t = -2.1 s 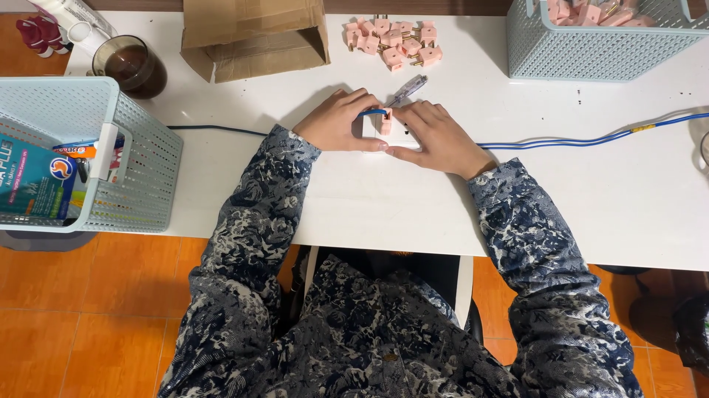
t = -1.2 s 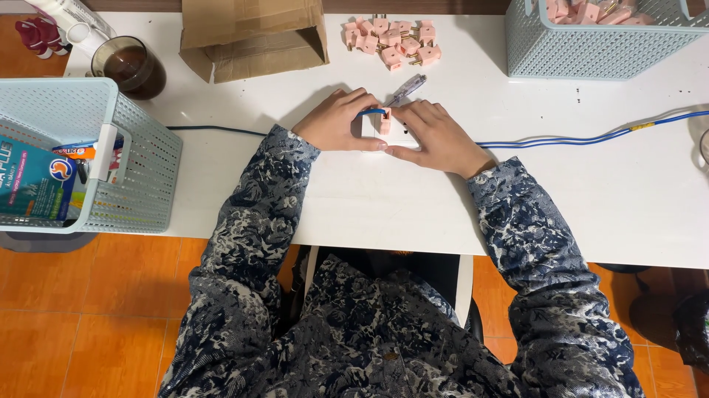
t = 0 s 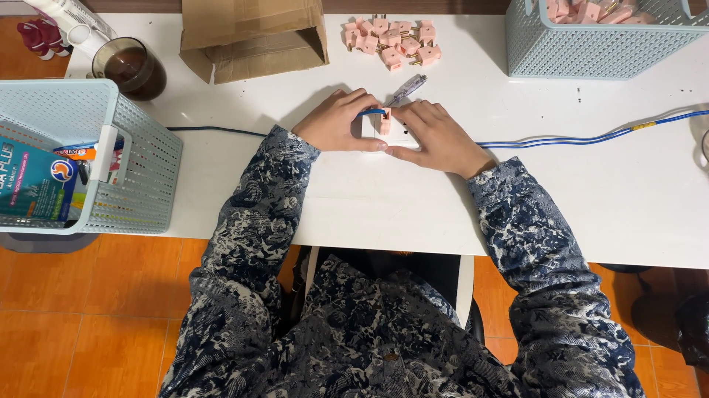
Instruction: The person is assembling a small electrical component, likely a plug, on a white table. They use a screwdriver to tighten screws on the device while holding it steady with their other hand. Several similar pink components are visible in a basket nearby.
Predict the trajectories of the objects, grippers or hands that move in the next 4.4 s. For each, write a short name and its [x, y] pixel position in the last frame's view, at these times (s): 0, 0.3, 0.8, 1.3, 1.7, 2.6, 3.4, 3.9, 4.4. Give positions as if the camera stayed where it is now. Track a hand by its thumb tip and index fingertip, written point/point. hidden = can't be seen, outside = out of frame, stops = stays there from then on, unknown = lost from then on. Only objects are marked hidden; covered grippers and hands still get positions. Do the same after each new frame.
pink plug with blue cord: [385, 122] [386, 122] [385, 122] [385, 122] [385, 122] [390, 113] [415, 123] stops
right hand: [388, 149]/[388, 112] [388, 149]/[389, 113] [389, 149]/[389, 112] [388, 149]/[389, 113] [389, 149]/[389, 112] [379, 118]/[383, 117] [404, 131]/[409, 116] [400, 130]/[403, 116] [386, 136]/[389, 108]

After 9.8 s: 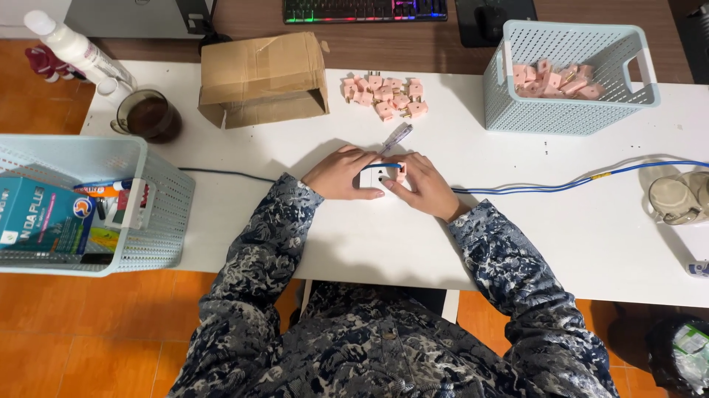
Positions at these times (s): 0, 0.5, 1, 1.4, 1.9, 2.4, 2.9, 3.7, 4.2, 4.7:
pink plug with blue cord: [401, 172] [400, 171] [401, 172] [401, 172] [402, 172] [402, 172] [400, 172] [399, 166] [390, 171] [380, 200]
white socket box: [385, 177] [384, 175] [385, 175] [386, 176] [385, 176] [385, 176] [384, 175] [383, 171] [375, 178] [366, 206]
left hand: [380, 197]/[381, 158] [379, 197]/[381, 158] [380, 197]/[382, 158] [380, 196]/[383, 157] [380, 197]/[382, 157] [379, 198]/[382, 158] [381, 197]/[385, 158] [383, 183]/[387, 149] [370, 188]/[379, 153] [362, 213]/[369, 175]
right hand: [383, 183]/[383, 162] [384, 182]/[384, 160] [384, 183]/[384, 161] [384, 183]/[384, 160] [383, 183]/[383, 159] [382, 183]/[384, 163] [380, 182]/[383, 161] [377, 189]/[384, 149] [369, 194]/[376, 153] [360, 220]/[367, 183]

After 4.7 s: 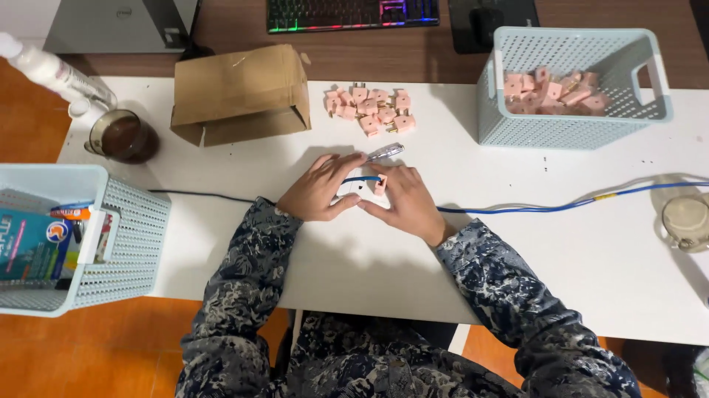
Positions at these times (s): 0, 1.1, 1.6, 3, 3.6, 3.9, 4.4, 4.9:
pink plug with blue cord: [380, 185] [396, 138] [398, 135] [399, 132] [399, 132] [399, 133] [397, 135] [410, 142]
white socket box: [364, 191] [380, 146] [382, 140] [383, 140] [383, 140] [383, 141] [381, 142] [395, 148]
left hand: [360, 200]/[368, 159] [377, 154]/[385, 117] [378, 150]/[384, 113] [380, 152]/[385, 114] [379, 151]/[384, 114] [379, 150]/[385, 114] [392, 142]/[396, 120] unknown
right hand: [358, 207]/[367, 166] [374, 166]/[380, 124] [379, 156]/[383, 118] [379, 157]/[385, 120] [380, 156]/[385, 120] [379, 156]/[386, 119] [379, 157]/[382, 124] [389, 161]/[396, 130]

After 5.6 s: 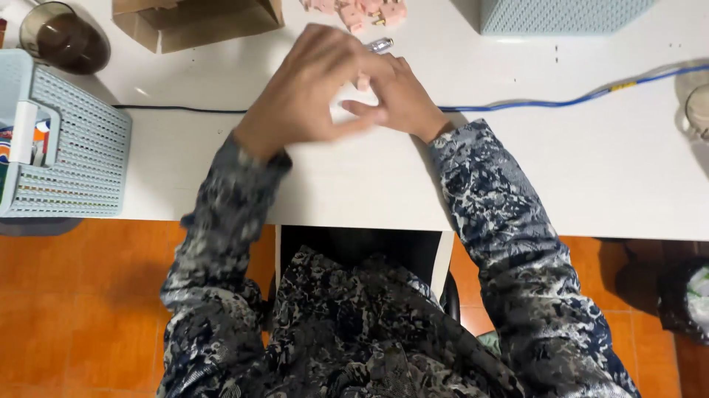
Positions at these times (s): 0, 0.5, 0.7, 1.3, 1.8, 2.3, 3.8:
white socket box: [352, 99] [348, 85] stops
left hand: [384, 107]/[379, 83] [358, 97]/[355, 48] [356, 96]/[355, 47] [353, 95]/[352, 41] [350, 98]/[349, 39] [353, 100]/[351, 44] [351, 99]/[351, 49]
right hand: [344, 104]/[350, 76] [346, 108]/[350, 58] [350, 106]/[354, 61] [347, 107]/[353, 54] [350, 111]/[359, 45] [352, 111]/[360, 46] [352, 111]/[361, 51]

